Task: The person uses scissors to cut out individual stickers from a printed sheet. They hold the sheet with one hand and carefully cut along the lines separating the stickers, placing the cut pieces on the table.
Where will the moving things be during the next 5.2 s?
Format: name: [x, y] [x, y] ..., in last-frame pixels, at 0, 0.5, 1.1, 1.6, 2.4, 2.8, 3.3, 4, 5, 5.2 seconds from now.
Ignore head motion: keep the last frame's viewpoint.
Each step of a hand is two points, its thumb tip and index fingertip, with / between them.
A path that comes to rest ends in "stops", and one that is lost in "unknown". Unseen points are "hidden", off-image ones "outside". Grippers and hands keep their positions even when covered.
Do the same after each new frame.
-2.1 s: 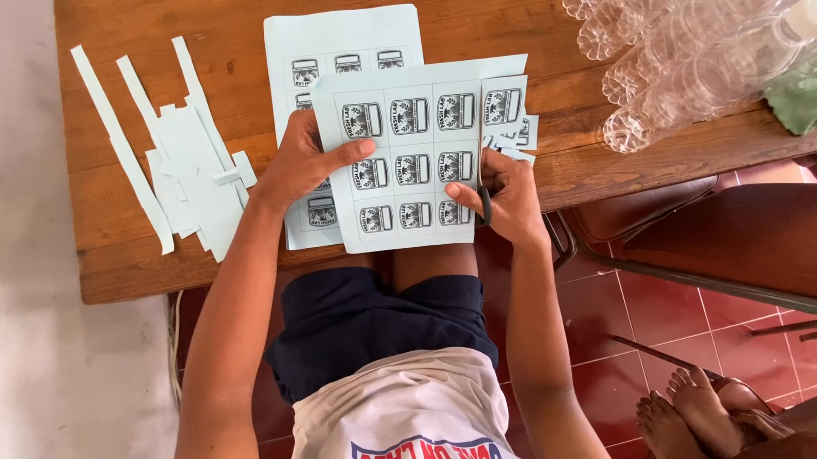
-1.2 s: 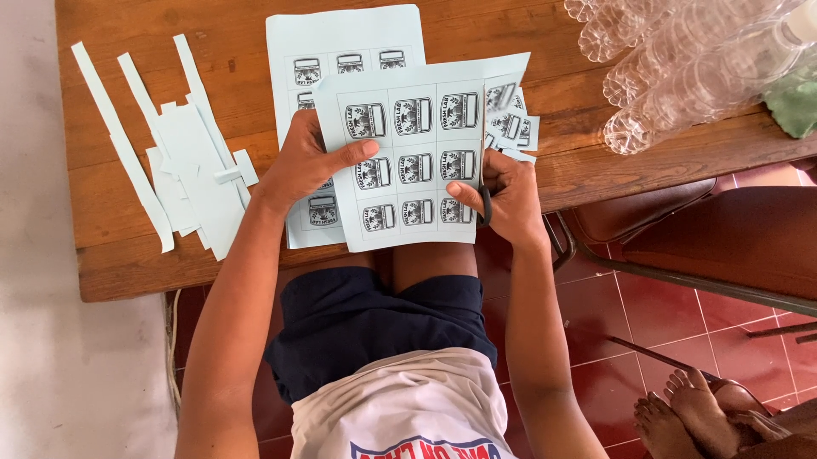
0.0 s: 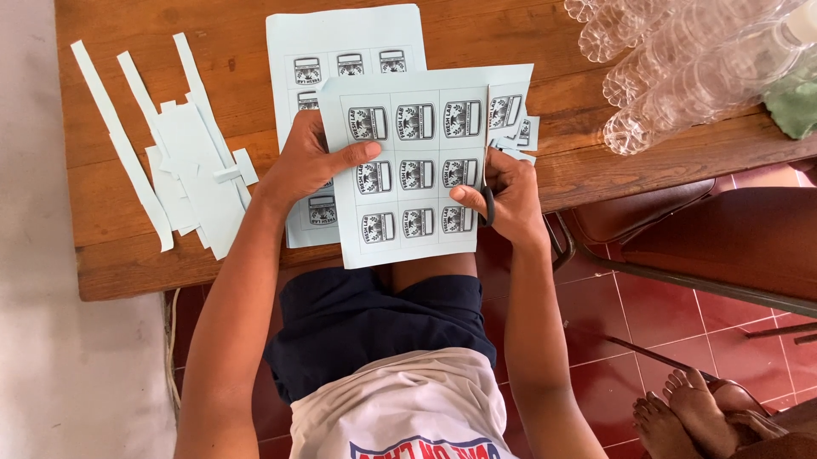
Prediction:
light blue printed sticker sheet: [410, 166] [408, 163] [357, 90] [320, 70] [314, 63] [322, 87] [331, 177] [148, 224] [222, 211] [224, 215]
black-handled scissors: [486, 173] [486, 175] [504, 148] [492, 155] [465, 168] [470, 170] [458, 173] [263, 176] [283, 142] [284, 144]
left hand: [391, 147]/[380, 142] [387, 134]/[373, 143] [303, 78]/[309, 55] [253, 65]/[259, 42] [251, 63]/[252, 42] [253, 80]/[264, 59] [277, 170]/[263, 203] [78, 216]/[113, 241] [170, 207]/[170, 242] [179, 210]/[172, 246]
right hand: [450, 189]/[470, 182] [439, 197]/[461, 177] [461, 166]/[480, 170] [453, 173]/[470, 176] [439, 183]/[448, 162] [438, 183]/[446, 170] [428, 201]/[429, 184] [245, 218]/[263, 203] [265, 173]/[291, 164] [264, 174]/[291, 165]

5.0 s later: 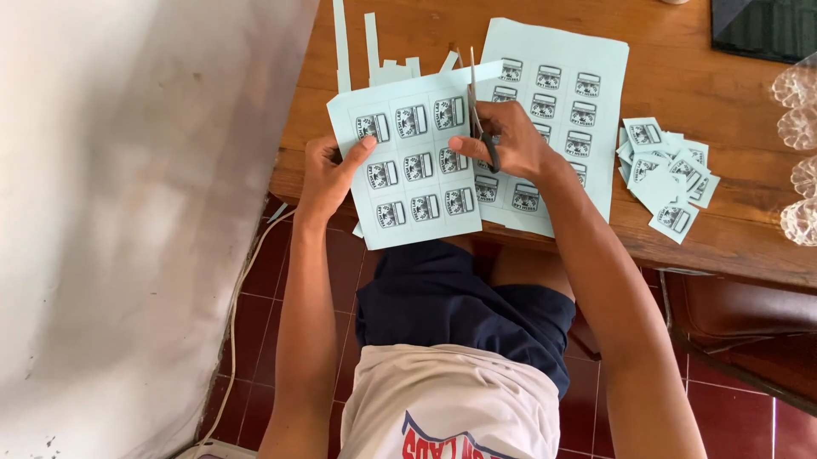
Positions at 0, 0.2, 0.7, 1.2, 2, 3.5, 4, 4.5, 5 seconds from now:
light blue printed sticker sheet: [411, 159] [414, 163] [411, 165] [416, 169] [416, 166] [433, 77] [424, 75] [399, 78] [392, 70]
black-handled scissors: [480, 121] [481, 123] [476, 121] [474, 120] [471, 118] [513, 90] [538, 72] [514, 84] [627, 43]
left hand: [377, 141]/[361, 169] [384, 145]/[363, 173] [383, 146]/[370, 171] [387, 153]/[374, 172] [384, 155]/[378, 165] [359, 137]/[340, 160] [360, 140]/[365, 128] [362, 135]/[334, 172] [358, 132]/[355, 92]
right hand: [456, 141]/[473, 142] [456, 142]/[473, 144] [459, 146]/[469, 144] [446, 145]/[455, 139] [441, 141]/[446, 132] [470, 112]/[486, 113] [489, 87]/[530, 104] [467, 114]/[477, 96] [574, 49]/[588, 62]

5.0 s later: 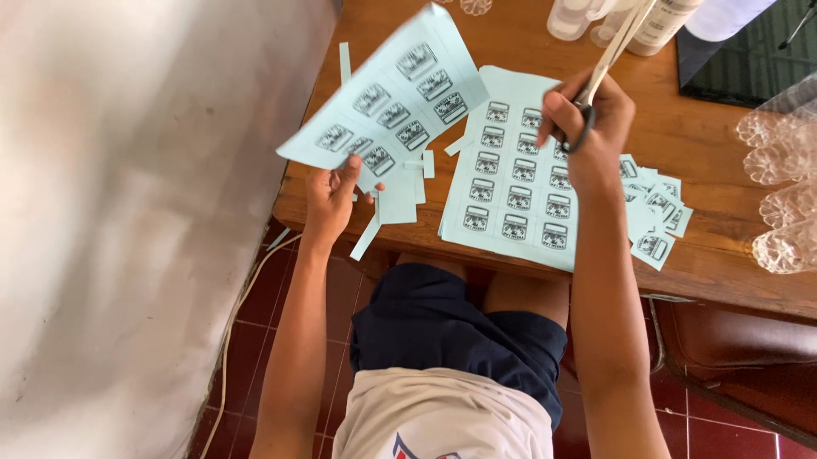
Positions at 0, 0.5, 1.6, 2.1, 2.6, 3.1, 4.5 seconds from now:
light blue printed sticker sheet: [389, 108] [476, 91] [504, 105] [476, 118] [478, 121] [481, 127] [484, 130]
black-handled scissors: [591, 89] [589, 194] [568, 224] [561, 225] [563, 224] stops
left hand: [358, 161]/[356, 126] [421, 127]/[427, 132] [438, 142]/[443, 142] [418, 154]/[421, 155] [418, 154]/[425, 155] stops
right hand: [547, 93]/[560, 105] [549, 211]/[549, 204] [532, 233]/[535, 222] [527, 239]/[530, 226] stops

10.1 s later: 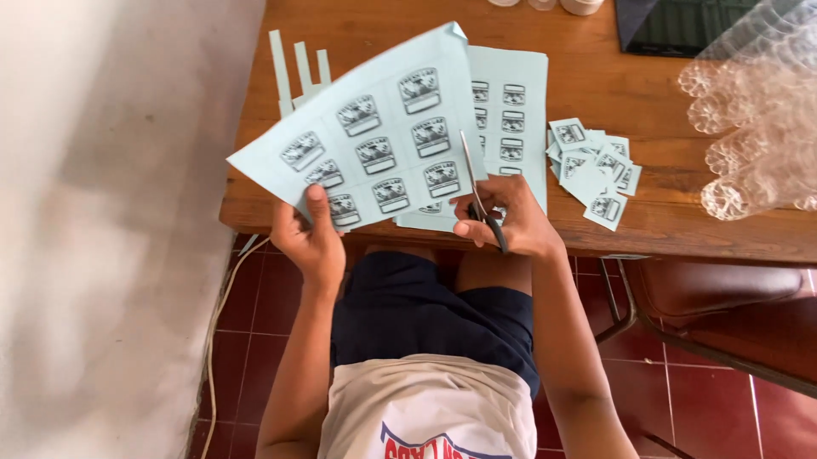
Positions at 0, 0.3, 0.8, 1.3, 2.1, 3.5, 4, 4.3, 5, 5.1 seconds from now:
light blue printed sticker sheet: [370, 143] [305, 126] [286, 103] [283, 114] [284, 111] [292, 114] [300, 117] stops
black-handled scissors: [476, 199] [409, 164] [375, 128] [369, 141] [378, 137] [379, 136] [383, 128] stops
left hand: [314, 188]/[319, 194] [243, 172]/[256, 169] [239, 151]/[248, 149] [226, 146]/[232, 142] [232, 153]/[249, 168] [237, 155]/[253, 159] [245, 154]/[253, 186] [249, 154]/[262, 175] [251, 155]/[267, 163] [251, 155]/[263, 177]
right hand: [452, 232]/[461, 222] [389, 196]/[402, 115] [347, 148]/[349, 105] [341, 162]/[345, 124] [353, 161]/[356, 110] [349, 161]/[356, 106] [352, 154]/[377, 86] [351, 150]/[376, 105] [355, 144]/[381, 110] [355, 145]/[381, 110]

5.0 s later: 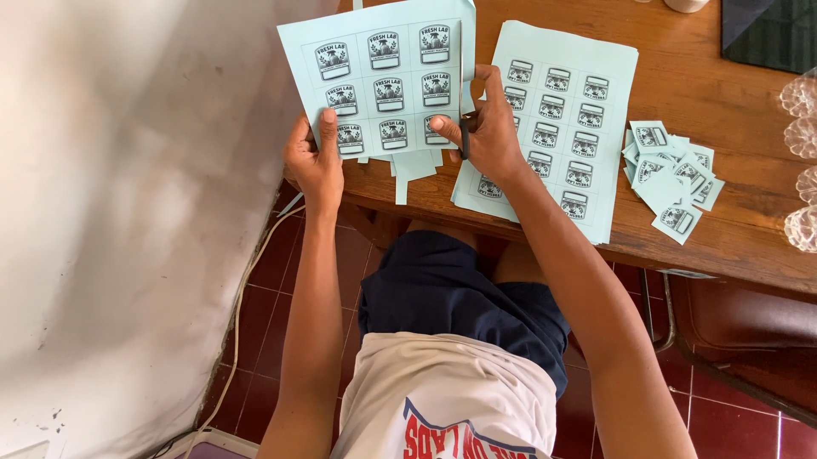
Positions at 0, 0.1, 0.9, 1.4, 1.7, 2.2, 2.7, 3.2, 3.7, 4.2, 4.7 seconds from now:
light blue printed sticker sheet: [383, 83] [383, 83] [382, 81] [385, 87] [386, 87] [387, 87] [390, 92] [394, 94] [393, 95] [365, 78] [307, 58]
thin light blue paper strip: hidden hidden hidden hidden hidden hidden hidden hidden hidden [480, 65] [457, 85]
left hand: [328, 114]/[338, 125] [328, 114]/[333, 139] [327, 114]/[335, 134] [333, 114]/[341, 112] [333, 114]/[332, 94] [335, 115]/[329, 91] [337, 115]/[341, 105] [340, 116]/[339, 142] [338, 116]/[345, 127] [315, 115]/[328, 129] [280, 119]/[284, 104]
right hand: [429, 118]/[461, 86] [429, 118]/[461, 86] [431, 120]/[460, 79] [437, 121]/[462, 80] [436, 119]/[463, 84] [436, 119]/[466, 84] [438, 116]/[469, 84] [441, 108]/[472, 79] [443, 105]/[475, 91] [445, 103]/[465, 92] [447, 117]/[447, 60]

